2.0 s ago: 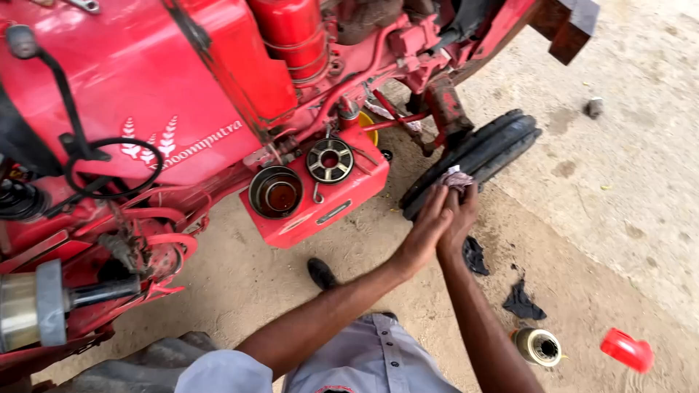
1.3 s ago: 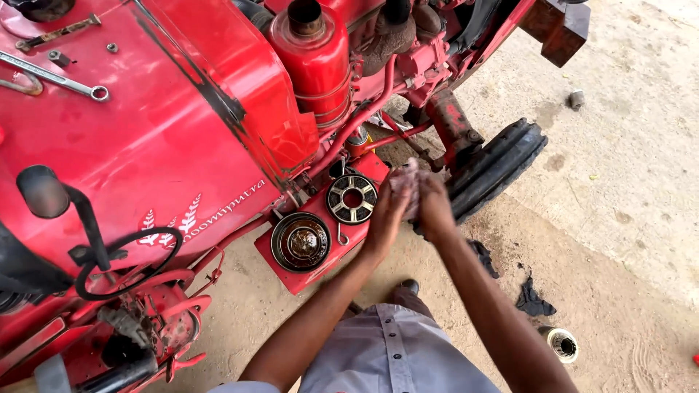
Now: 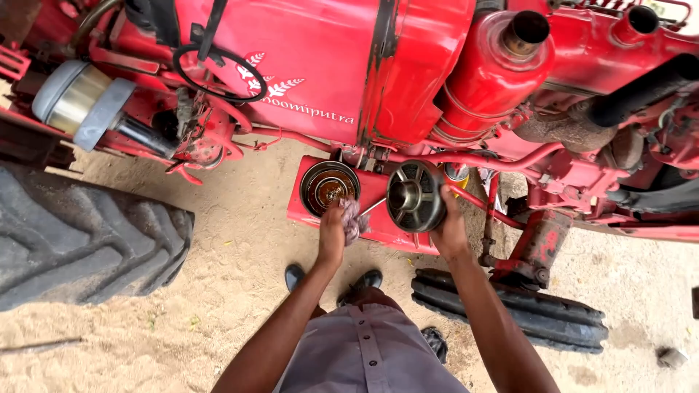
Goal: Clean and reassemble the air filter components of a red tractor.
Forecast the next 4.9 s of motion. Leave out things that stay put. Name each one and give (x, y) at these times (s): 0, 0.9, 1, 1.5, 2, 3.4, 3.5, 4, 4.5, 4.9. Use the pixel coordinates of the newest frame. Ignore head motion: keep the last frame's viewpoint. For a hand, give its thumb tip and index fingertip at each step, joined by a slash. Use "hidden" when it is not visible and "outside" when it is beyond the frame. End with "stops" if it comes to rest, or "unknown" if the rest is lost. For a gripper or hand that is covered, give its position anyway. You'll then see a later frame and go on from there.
pink checked rag: (352, 221) (346, 150) (353, 156) (285, 173) (306, 247) (315, 210) (315, 216) (306, 220) (304, 219) (372, 241)
round spoked mesh filter element: (415, 196) (367, 193) (358, 193) (359, 190) (337, 187) (363, 173) (350, 174) (328, 180) (331, 181) (328, 166)
left hand: (341, 206)/(353, 201) (355, 153)/(358, 126) (352, 156)/(366, 140) (285, 151)/(289, 156) (304, 230)/(310, 232) (314, 192)/(311, 197) (315, 195)/(313, 199) (310, 195)/(305, 201) (303, 197)/(304, 199) (375, 227)/(386, 207)
right hand: (441, 187)/(423, 184) (423, 164)/(388, 158) (412, 164)/(377, 162) (379, 176)/(370, 174) (329, 220)/(332, 193) (348, 208)/(358, 178) (338, 209)/(345, 181) (324, 214)/(324, 186) (317, 204)/(331, 180) (409, 175)/(409, 162)

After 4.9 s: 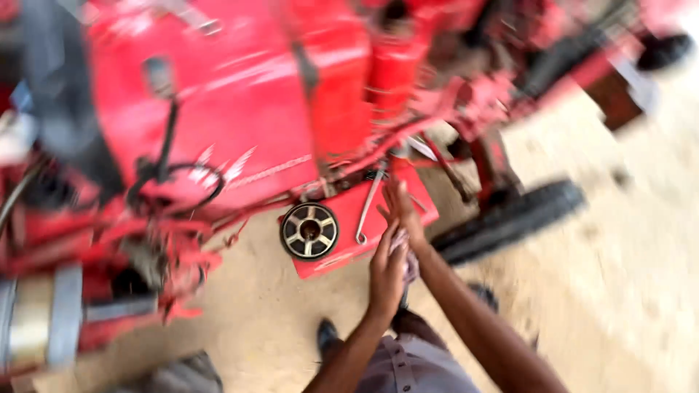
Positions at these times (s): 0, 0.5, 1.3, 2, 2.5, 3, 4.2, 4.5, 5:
pink checked rag: (406, 257) (532, 317) outside (604, 357) (607, 342) (600, 347) (580, 345) (619, 362) (592, 356)
cylindrical metal filter canister: hidden (620, 381) (620, 381) (606, 356) (598, 343) (595, 347) (573, 344) (611, 361) (584, 357)
left hand: (402, 243)/(397, 221) (547, 304)/(558, 303) outside/(662, 389) (614, 332)/(620, 320) (610, 320)/(617, 323) (609, 327)/(611, 327) (596, 311)/(588, 316) (640, 345)/(643, 349) (597, 337)/(600, 338)
right hand: (400, 183)/(388, 174) (529, 314)/(522, 305) outside (632, 383)/(628, 385) (635, 356)/(632, 352) (623, 361)/(623, 359) (607, 368)/(607, 363) (644, 383)/(639, 373) (613, 369)/(610, 363)

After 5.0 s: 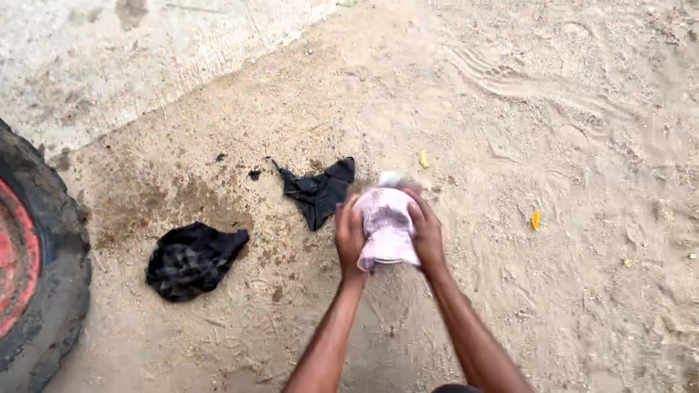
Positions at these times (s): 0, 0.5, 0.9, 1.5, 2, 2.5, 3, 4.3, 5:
pink checked rag: (386, 226) (386, 202) (476, 124) (380, 220) (470, 119) (393, 216) (521, 85) (373, 208) (455, 129)
cylindrical metal filter canister: (387, 231) (384, 205) (467, 124) (381, 225) (460, 124) (394, 218) (512, 86) (375, 213) (450, 139)
left hand: (352, 212)/(359, 198) (362, 166)/(371, 157) (388, 93)/(387, 47) (364, 184)/(377, 183) (393, 105)/(396, 71) (368, 180)/(384, 179) (440, 40)/(447, 5) (338, 187)/(344, 173) (407, 99)/(418, 60)
right hand: (410, 203)/(404, 192) (427, 186)/(415, 170) (502, 95)/(496, 65) (416, 210)/(405, 199) (469, 122)/(454, 110) (428, 202)/(420, 191) (481, 133)/(478, 109) (399, 188)/(392, 174) (532, 113)/(498, 86)

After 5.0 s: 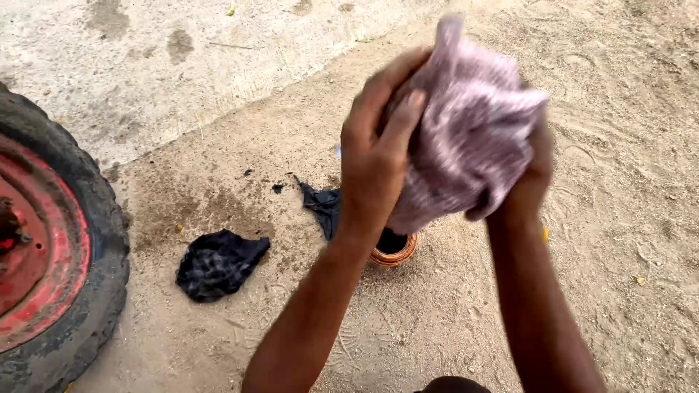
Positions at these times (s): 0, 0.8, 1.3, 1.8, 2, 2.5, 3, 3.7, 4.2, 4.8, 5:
pink checked rag: (464, 131) (370, 229) (380, 191) (406, 219) (495, 124) (384, 229) (464, 120) (386, 231) (522, 71) (400, 216) (440, 182)
cylindrical metal filter canister: (459, 142) (376, 226) (374, 224) (405, 221) (490, 124) (384, 234) (462, 126) (386, 240) (511, 66) (404, 229) (442, 193)
left hand: (414, 98)/(425, 58) (342, 203)/(341, 202) (348, 159)/(340, 135) (373, 190)/(385, 179) (436, 89)/(444, 53) (345, 205)/(355, 207) (418, 98)/(420, 62) (359, 197)/(375, 195) (418, 39)/(422, 4) (369, 187)/(385, 185) (417, 150)/(424, 140)
right hand: (547, 113)/(508, 87) (396, 229)/(399, 232) (425, 177)/(436, 160) (443, 193)/(430, 178) (580, 78)/(548, 18) (415, 209)/(411, 198) (530, 120)/(507, 84) (429, 220)/(424, 204) (546, 49)/(531, 4) (434, 208)/(426, 196) (487, 164)/(470, 149)

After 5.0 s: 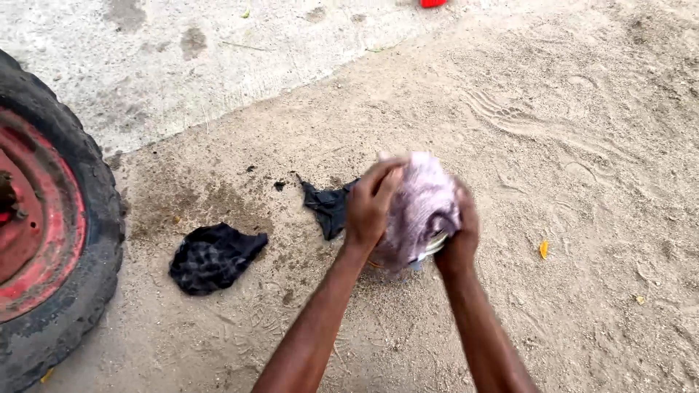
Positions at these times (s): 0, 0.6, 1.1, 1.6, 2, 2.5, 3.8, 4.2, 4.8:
pink checked rag: (418, 207) (399, 243) (397, 241) (396, 193) (390, 224) (374, 235) (401, 203) (397, 220) (392, 229)
cylindrical metal filter canister: (419, 218) (401, 251) (389, 242) (387, 196) (382, 223) (373, 249) (392, 203) (381, 202) (380, 230)
left hand: (394, 174)/(404, 165) (370, 228)/(374, 217) (374, 216)/(371, 204) (355, 165)/(361, 150) (340, 208)/(340, 183) (340, 210)/(362, 208) (354, 175)/(365, 154) (332, 199)/(335, 173) (349, 196)/(363, 183)
right hand: (464, 193)/(451, 176) (427, 223)/(421, 212) (440, 254)/(429, 253) (426, 164)/(401, 154) (430, 192)/(407, 184) (413, 236)/(404, 225) (441, 184)/(432, 161) (420, 175)/(416, 162) (424, 210)/(416, 194)

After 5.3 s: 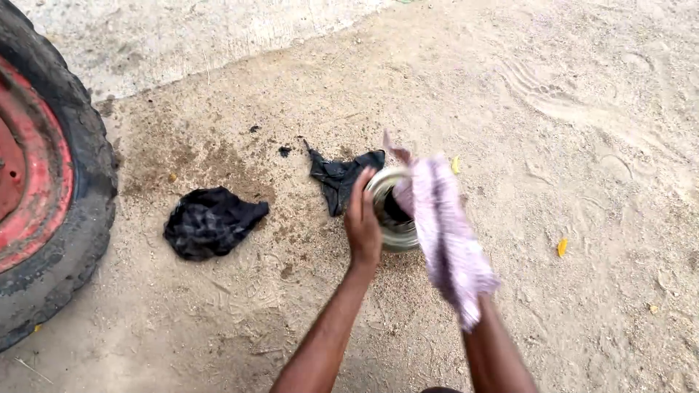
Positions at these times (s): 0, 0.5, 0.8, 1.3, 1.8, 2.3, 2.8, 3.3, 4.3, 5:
pink checked rag: (446, 229) (409, 212) (515, 105) (392, 237) (469, 229) (447, 272) hidden hidden hidden hidden
cylindrical metal filter canister: (398, 210) (395, 214) (472, 117) (403, 235) (432, 230) (375, 352) hidden hidden hidden hidden
left hand: (364, 191)/(367, 172) (366, 171)/(380, 165) (411, 84)/(407, 38) (346, 209)/(368, 203) (410, 215)/(407, 195) (244, 365)/(331, 284) unknown
right hand: (453, 172)/(440, 170) (438, 212)/(436, 196) (567, 107)/(548, 53) (434, 209)/(427, 197) (482, 231)/(464, 203) (482, 255)/(451, 241) unknown

